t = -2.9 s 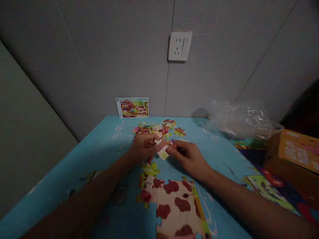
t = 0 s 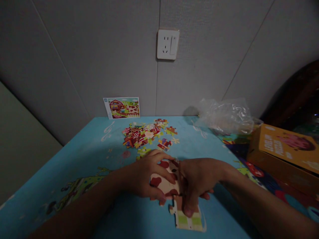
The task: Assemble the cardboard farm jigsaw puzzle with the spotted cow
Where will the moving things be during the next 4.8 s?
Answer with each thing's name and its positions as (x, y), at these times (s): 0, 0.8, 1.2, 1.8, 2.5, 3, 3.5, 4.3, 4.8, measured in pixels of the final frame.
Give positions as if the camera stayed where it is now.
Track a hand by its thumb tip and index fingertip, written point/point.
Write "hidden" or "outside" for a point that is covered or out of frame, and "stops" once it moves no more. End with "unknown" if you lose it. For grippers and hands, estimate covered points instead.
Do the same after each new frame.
brown puzzle piece with white fence: (188, 214) (189, 219) (189, 217) (188, 216) (190, 224) stops
purple and dark red puzzle piece: (164, 143) (164, 143) (164, 143) (164, 143) (164, 143) (163, 145) (164, 146) (164, 148) (159, 152)
left hand: (166, 207)/(176, 185) (166, 210)/(176, 184) (166, 209)/(175, 184) (166, 206)/(175, 187) (156, 154)/(159, 158) (155, 150)/(157, 153) (153, 148)/(155, 150) (154, 152)/(158, 140) (155, 157)/(158, 153)
right hand: (191, 228)/(189, 210) (188, 216)/(194, 204) (183, 215)/(195, 201) (185, 206)/(194, 209) (168, 170)/(165, 162) (166, 150)/(167, 149) (166, 150)/(169, 144) (171, 147)/(171, 148) (161, 156)/(160, 139)

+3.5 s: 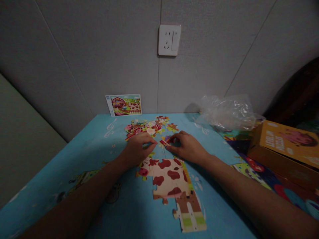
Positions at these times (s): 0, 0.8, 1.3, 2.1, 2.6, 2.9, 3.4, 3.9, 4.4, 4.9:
purple and dark red puzzle piece: (165, 141) (165, 143) (160, 148) (158, 148) (160, 138) (159, 142) (160, 143) stops
left hand: (155, 144)/(156, 146) (155, 148)/(159, 136) (157, 153)/(159, 149) (154, 138)/(156, 135) (156, 144)/(157, 135) (154, 138)/(153, 134) (156, 140)/(154, 139) stops
right hand: (167, 146)/(170, 140) (172, 143)/(172, 144) (162, 151)/(161, 135) (163, 144)/(163, 139) (168, 137)/(166, 138) (164, 146)/(165, 148) (165, 142)/(166, 145) (164, 143)/(166, 148) stops

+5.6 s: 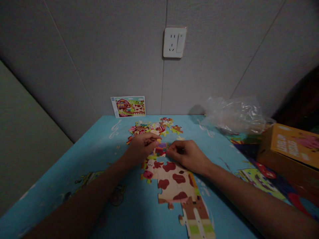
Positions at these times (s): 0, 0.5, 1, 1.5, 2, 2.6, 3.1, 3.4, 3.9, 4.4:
assembled cow puzzle section: (171, 179) (170, 180) (175, 176) (179, 177) stops
brown puzzle piece with white fence: (197, 220) (197, 220) (208, 202) (207, 209) stops
purple and dark red puzzle piece: (161, 149) (150, 138) (152, 139) (154, 140) (161, 150) (162, 152) (163, 153) (163, 155) (161, 149) (148, 140)
left hand: (159, 143)/(160, 141) (151, 132)/(149, 131) (152, 133)/(151, 132) (154, 134)/(153, 133) (161, 142)/(161, 141) (161, 145)/(164, 145) (162, 146)/(164, 145) (162, 147)/(164, 147) (158, 140)/(157, 144) (145, 132)/(145, 138)
right hand: (168, 152)/(169, 158) (162, 197)/(157, 187) (165, 184)/(166, 177) (160, 174)/(160, 162) (167, 149)/(166, 155) (168, 149)/(169, 155) (169, 147)/(174, 158) (168, 148)/(172, 158) (170, 144)/(171, 154) (174, 141)/(173, 149)

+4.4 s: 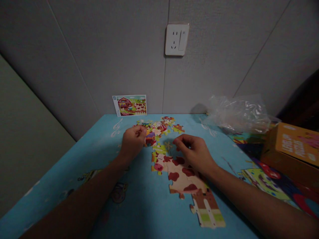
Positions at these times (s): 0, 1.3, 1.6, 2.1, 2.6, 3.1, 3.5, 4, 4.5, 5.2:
purple and dark red puzzle piece: (150, 139) (185, 135) hidden hidden hidden hidden hidden hidden hidden hidden
orange and green puzzle piece: (178, 129) (178, 129) (178, 129) (178, 129) (176, 130) (175, 131) (175, 132) (176, 133) (169, 135) (167, 140)
left hand: (147, 130)/(147, 136) (150, 132)/(152, 131) (148, 133)/(151, 131) (148, 133)/(151, 132) (146, 133)/(150, 132) (152, 139)/(147, 127) (148, 136)/(147, 129) (147, 136)/(148, 130) (156, 139)/(158, 127) (158, 141)/(163, 134)
right hand: (175, 140)/(175, 148) (191, 132)/(198, 134) (178, 136)/(177, 127) (176, 138)/(175, 132) (175, 138)/(175, 136) (175, 138)/(174, 133) (178, 137)/(177, 135) (181, 138)/(179, 134) (175, 137)/(177, 129) (172, 139)/(171, 135)

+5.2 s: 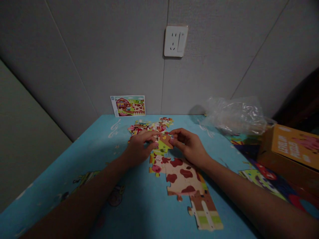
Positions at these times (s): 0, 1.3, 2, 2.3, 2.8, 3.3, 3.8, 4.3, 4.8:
orange and green puzzle piece: (164, 141) (164, 147) (177, 133) (173, 135) stops
red puzzle piece with orange stripe: hidden hidden hidden hidden hidden (138, 131) (158, 142) (159, 138) (159, 146)
left hand: (156, 143)/(161, 135) (157, 146)/(161, 145) (144, 136)/(143, 128) (144, 139)/(144, 130) (145, 139)/(145, 128) (143, 133)/(141, 122) (163, 148)/(165, 130) (153, 135)/(157, 128) (157, 141)/(160, 140)
right hand: (170, 141)/(169, 136) (168, 146)/(168, 144) (182, 132)/(181, 131) (176, 134)/(177, 134) (178, 135)/(177, 135) (176, 135)/(174, 135) (165, 142)/(165, 150) (165, 144)/(166, 153) (164, 147)/(166, 151)

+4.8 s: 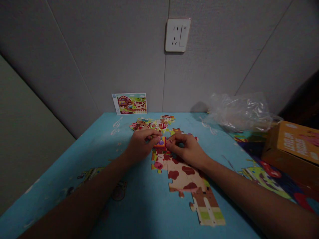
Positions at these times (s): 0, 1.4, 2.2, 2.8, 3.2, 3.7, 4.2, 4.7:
red puzzle piece with orange stripe: (161, 143) (183, 127) (181, 129) stops
left hand: (159, 138)/(162, 137) (144, 134)/(144, 126) (139, 131)/(143, 124) (133, 135)/(137, 124) (156, 143)/(152, 128) (151, 139)/(151, 129) (150, 137)/(150, 130) (147, 136)/(146, 130)
right hand: (166, 144)/(168, 148) (188, 125)/(187, 129) (187, 131)/(188, 125) (184, 132)/(183, 130) (182, 133)/(182, 132) (183, 134)/(188, 131) (184, 139)/(189, 134) (186, 134)/(185, 131)

